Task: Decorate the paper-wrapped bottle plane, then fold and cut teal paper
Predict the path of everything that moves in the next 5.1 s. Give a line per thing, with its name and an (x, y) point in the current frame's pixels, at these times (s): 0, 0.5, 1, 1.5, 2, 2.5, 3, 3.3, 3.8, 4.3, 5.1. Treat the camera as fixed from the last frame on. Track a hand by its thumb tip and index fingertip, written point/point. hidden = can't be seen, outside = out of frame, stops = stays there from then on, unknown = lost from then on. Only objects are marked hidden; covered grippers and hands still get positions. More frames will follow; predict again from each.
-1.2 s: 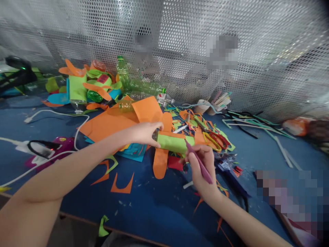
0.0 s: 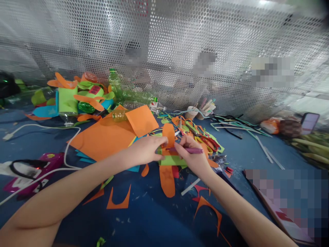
purple marker: (187, 150) (186, 152) (189, 150) (188, 151) (192, 150) (197, 147) (193, 149) (193, 149) (197, 147) (195, 148) (200, 147)
right hand: (175, 143)/(183, 149) (172, 146)/(181, 152) (178, 145)/(187, 150) (177, 144)/(185, 150) (181, 142)/(188, 149) (185, 142)/(193, 147) (181, 144)/(188, 148) (181, 146)/(190, 149) (186, 144)/(194, 147) (184, 143)/(191, 147) (184, 141)/(193, 146)

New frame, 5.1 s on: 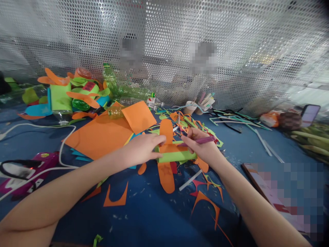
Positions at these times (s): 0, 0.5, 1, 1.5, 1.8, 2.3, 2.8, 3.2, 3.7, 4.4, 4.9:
purple marker: (197, 142) (196, 142) (196, 142) (199, 139) (200, 139) (205, 138) (203, 137) (201, 138) (200, 139) (205, 136) (206, 136)
right hand: (182, 136)/(190, 141) (180, 137)/(189, 142) (180, 140)/(189, 144) (186, 138)/(194, 142) (185, 137)/(193, 141) (188, 134)/(195, 138) (189, 136)/(196, 138) (187, 137)/(195, 141) (187, 139)/(195, 142) (192, 135)/(199, 139) (193, 126)/(194, 135)

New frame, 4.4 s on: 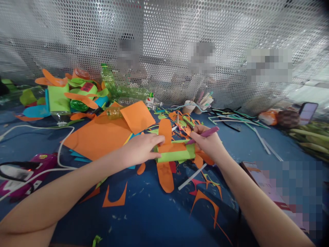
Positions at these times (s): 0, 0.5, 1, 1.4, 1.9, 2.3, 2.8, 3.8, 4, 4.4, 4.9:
bottle plane with green wrap and orange wings: (173, 152) (173, 152) (171, 154) (172, 153) (173, 151) (176, 146) (177, 149) (173, 148) (174, 149) (177, 149) (177, 149)
purple marker: (203, 135) (204, 135) (188, 147) (201, 140) (218, 132) (204, 140) (194, 144) (182, 141) (181, 143) (214, 114) (202, 124)
white marker with blue end: (174, 128) (174, 128) (174, 128) (174, 128) (174, 128) (174, 128) (174, 128) (174, 128) (174, 128) (174, 128) (172, 120)
left hand: (161, 154)/(160, 148) (161, 155)/(161, 147) (160, 154)/(161, 147) (161, 154)/(160, 148) (159, 152)/(158, 146) (160, 144)/(167, 139) (168, 149)/(173, 138) (167, 144)/(166, 151) (168, 147)/(170, 153) (165, 110)/(164, 113) (180, 128)/(178, 125)
right hand: (191, 134)/(197, 138) (192, 126)/(193, 134) (173, 140)/(180, 144) (187, 130)/(192, 139) (210, 119)/(208, 130) (198, 127)/(202, 139) (187, 133)/(195, 145) (181, 139)/(181, 142) (182, 140)/(182, 145) (213, 118)/(207, 117) (200, 124)/(195, 126)

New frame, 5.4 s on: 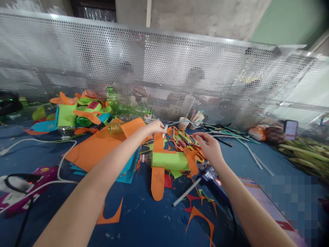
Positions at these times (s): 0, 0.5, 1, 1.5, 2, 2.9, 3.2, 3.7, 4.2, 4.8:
bottle plane with green wrap and orange wings: (169, 161) (169, 161) (169, 161) (169, 161) (169, 161) (169, 161) (169, 161) (169, 161) (163, 164) (162, 165)
white marker with blue end: (165, 131) (173, 135) (170, 134) (178, 145) (184, 151) (184, 152) (183, 152) (195, 142) (178, 158) (175, 159)
left hand: (166, 134)/(164, 131) (174, 136)/(172, 132) (176, 128)/(175, 124) (176, 149)/(177, 148) (180, 157)/(176, 165) (180, 157)/(179, 165) (179, 148)/(177, 161) (156, 149)/(151, 153) (157, 168)/(154, 154) (158, 174)/(155, 158)
right hand: (196, 136)/(192, 137) (192, 137)/(189, 137) (199, 134)/(198, 131) (187, 142)/(188, 146) (177, 145)/(184, 152) (177, 147)/(183, 153) (180, 144)/(188, 151) (194, 135)/(194, 142) (171, 152)/(176, 156) (168, 155)/(177, 161)

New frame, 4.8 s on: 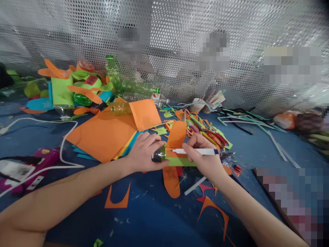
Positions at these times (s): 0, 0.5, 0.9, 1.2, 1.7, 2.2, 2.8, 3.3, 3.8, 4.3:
bottle plane with green wrap and orange wings: (179, 158) (175, 159) (176, 159) (177, 159) (177, 159) (180, 158) (188, 159) (193, 160) (185, 158) (182, 158)

